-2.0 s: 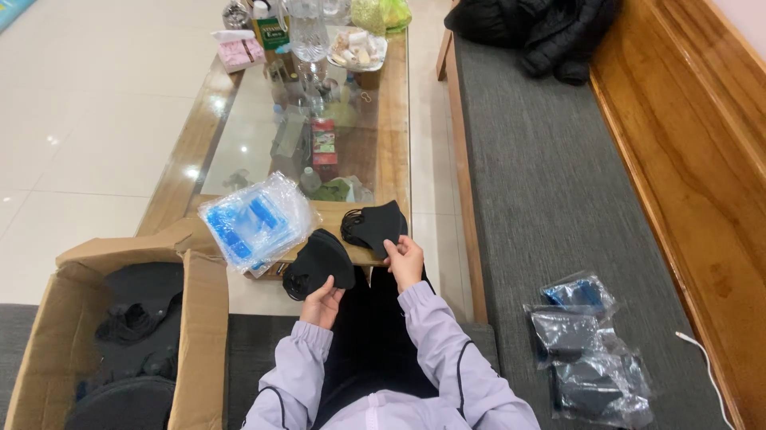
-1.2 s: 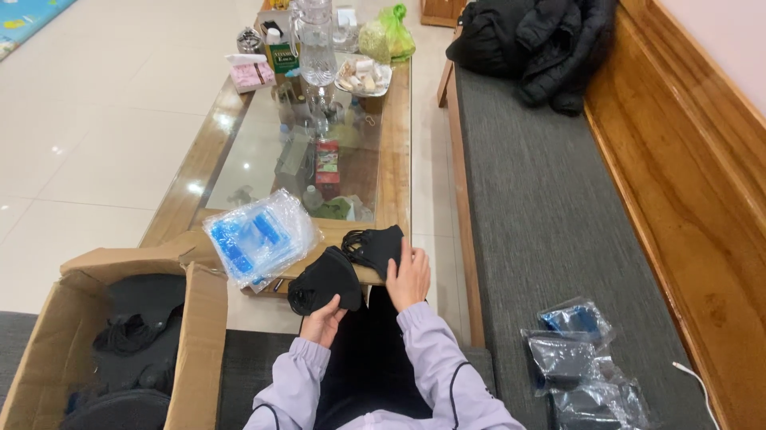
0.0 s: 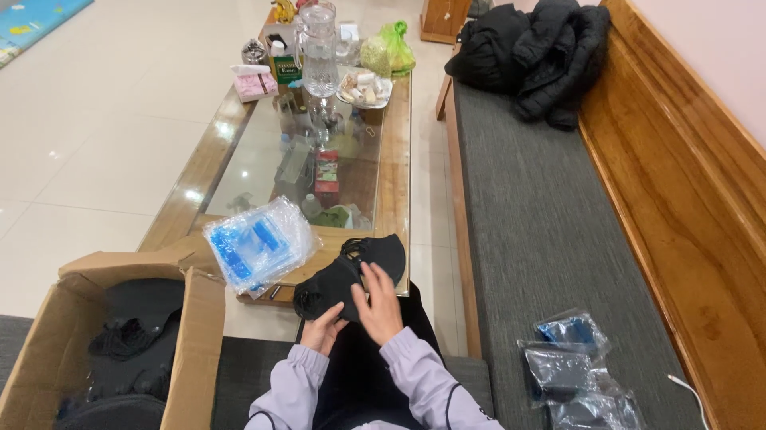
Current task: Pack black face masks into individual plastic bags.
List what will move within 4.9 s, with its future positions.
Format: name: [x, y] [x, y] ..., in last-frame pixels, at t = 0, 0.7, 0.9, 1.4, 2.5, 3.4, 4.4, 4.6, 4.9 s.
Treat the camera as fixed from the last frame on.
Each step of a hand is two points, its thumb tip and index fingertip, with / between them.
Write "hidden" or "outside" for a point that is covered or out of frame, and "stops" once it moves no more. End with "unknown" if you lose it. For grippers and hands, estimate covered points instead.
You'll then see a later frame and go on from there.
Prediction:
black face mask: hidden hidden hidden [333, 286] [378, 256] stops
left hand: [343, 305]/[336, 287] [345, 306]/[344, 294] [345, 306]/[342, 293] [343, 306]/[337, 293] [338, 300]/[344, 298] [347, 307]/[343, 293] [348, 304]/[352, 302] [347, 304]/[346, 293] [346, 304]/[344, 293]
right hand: [356, 287]/[363, 264] [350, 302]/[359, 272] [351, 305]/[357, 273] [348, 309]/[345, 302] [391, 270]/[395, 268] [384, 274]/[394, 259] [372, 280]/[372, 263] [352, 296]/[362, 270] [352, 300]/[358, 272]

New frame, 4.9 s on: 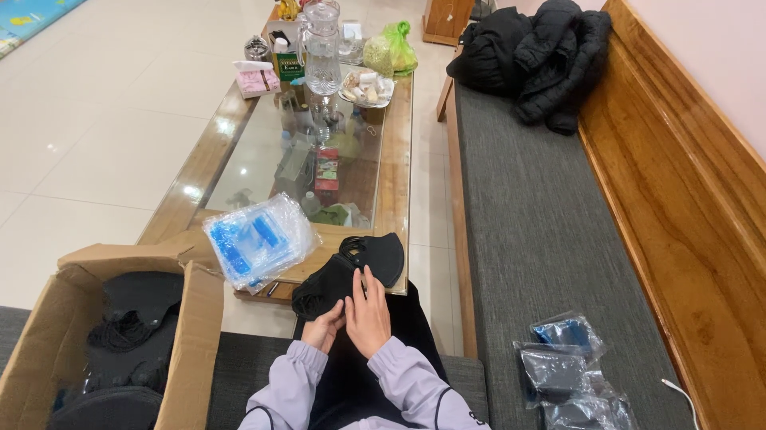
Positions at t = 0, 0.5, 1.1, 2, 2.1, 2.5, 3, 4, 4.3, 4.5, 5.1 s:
black face mask: hidden [329, 281] [368, 251] [374, 250] stops
right hand: [349, 297]/[356, 269] [345, 303]/[343, 297] [381, 267]/[383, 265] [387, 267]/[393, 256] [387, 267]/[393, 256] [387, 267]/[393, 256] [388, 267]/[393, 256] [376, 270]/[377, 258] [350, 291]/[360, 264] [351, 293]/[354, 268] [353, 296]/[351, 289]

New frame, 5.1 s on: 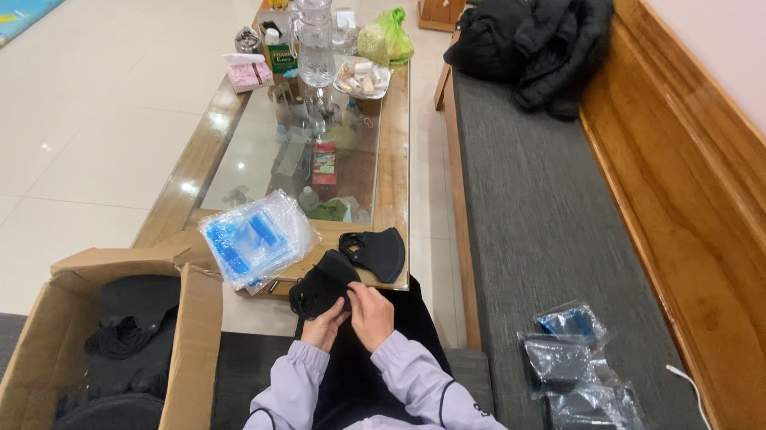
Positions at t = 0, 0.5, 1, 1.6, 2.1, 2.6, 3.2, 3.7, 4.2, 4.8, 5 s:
black face mask: [329, 279] [374, 249] [372, 248] [378, 251] [378, 251] [378, 251] [378, 251] hidden hidden hidden hidden
black face mask: hidden hidden hidden hidden hidden [333, 282] [331, 279] [379, 248] stops
right hand: [350, 293]/[349, 285] [389, 262]/[389, 262] [372, 267]/[380, 243] [373, 266]/[377, 248] [350, 297]/[356, 269] [349, 304]/[347, 297] [360, 292]/[352, 289] [392, 265]/[393, 265] [388, 269]/[394, 261] [378, 272]/[381, 259] [352, 290]/[366, 261]

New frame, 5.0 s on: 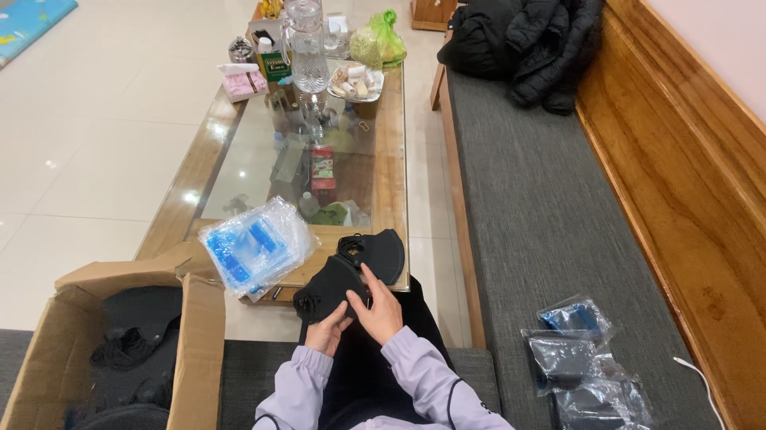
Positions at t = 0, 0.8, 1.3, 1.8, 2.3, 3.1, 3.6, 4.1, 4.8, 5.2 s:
black face mask: hidden [332, 288] [332, 286] [333, 284] [376, 252] stops
right hand: [349, 293]/[362, 263] [353, 302]/[352, 279] [352, 302]/[350, 297] [356, 302]/[348, 299] [387, 269]/[389, 268] [384, 270]/[392, 256] [387, 268]/[394, 251] [386, 269]/[392, 253] [358, 280]/[365, 255] [360, 281]/[355, 269]

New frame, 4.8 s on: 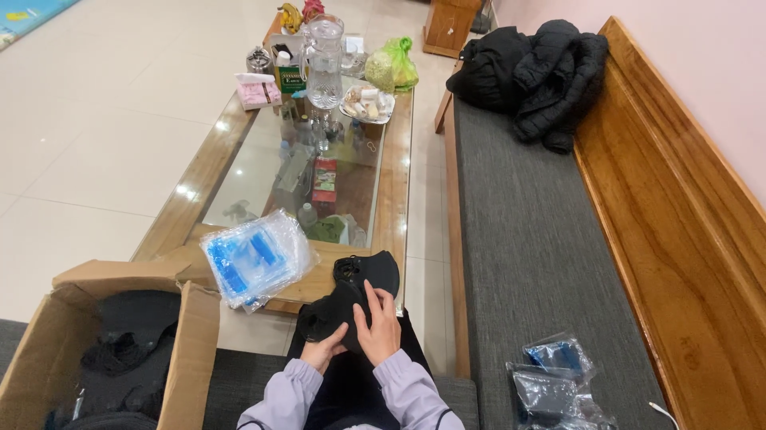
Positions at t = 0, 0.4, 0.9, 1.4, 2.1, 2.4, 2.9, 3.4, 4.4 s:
black face mask: hidden [335, 316] [331, 307] [329, 307] [369, 278] stops
left hand: [346, 326]/[341, 310] [352, 332]/[346, 318] [339, 320]/[337, 308] [345, 322]/[330, 310] [335, 328]/[326, 314] [333, 326]/[326, 315] [332, 327]/[324, 317] [336, 324]/[325, 310] [349, 330]/[346, 313]
right hand: [357, 306]/[366, 281] [360, 307]/[355, 295] [345, 328]/[344, 317] [357, 317]/[352, 311] [384, 292]/[393, 283] [385, 291]/[393, 279] [385, 293]/[395, 281] [381, 291]/[392, 272] [355, 321]/[368, 291]

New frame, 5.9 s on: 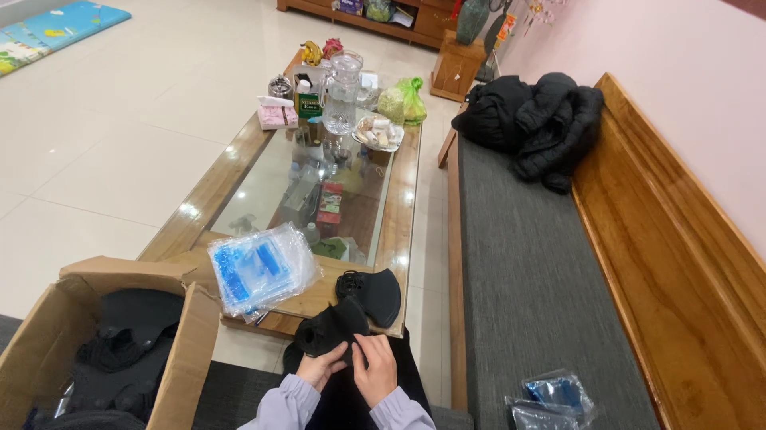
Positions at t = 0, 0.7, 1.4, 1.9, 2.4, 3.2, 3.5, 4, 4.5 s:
stack of black face masks: [329, 333] [315, 334] [320, 332] [319, 332] [323, 333] [321, 346] [320, 342] [315, 336] [312, 334]
black face mask: [337, 322] [376, 295] [373, 292] [369, 292] [369, 292] [369, 292] [369, 292] [369, 292] hidden
black face mask: hidden hidden hidden hidden hidden [326, 338] [328, 329] [326, 323] [368, 297]
left hand: [346, 345]/[342, 330] [328, 346]/[330, 338] [331, 347]/[331, 331] [333, 348]/[330, 328] [338, 371]/[334, 350] [345, 357]/[341, 340] [335, 350]/[333, 337] [334, 349]/[329, 334] [325, 347]/[324, 336]
right hand: [355, 344]/[354, 335] [386, 315]/[387, 313] [376, 311]/[387, 289] [366, 312]/[372, 290] [359, 313]/[357, 296] [347, 329]/[343, 322] [342, 348]/[336, 334] [348, 343]/[343, 335] [384, 315]/[387, 314]

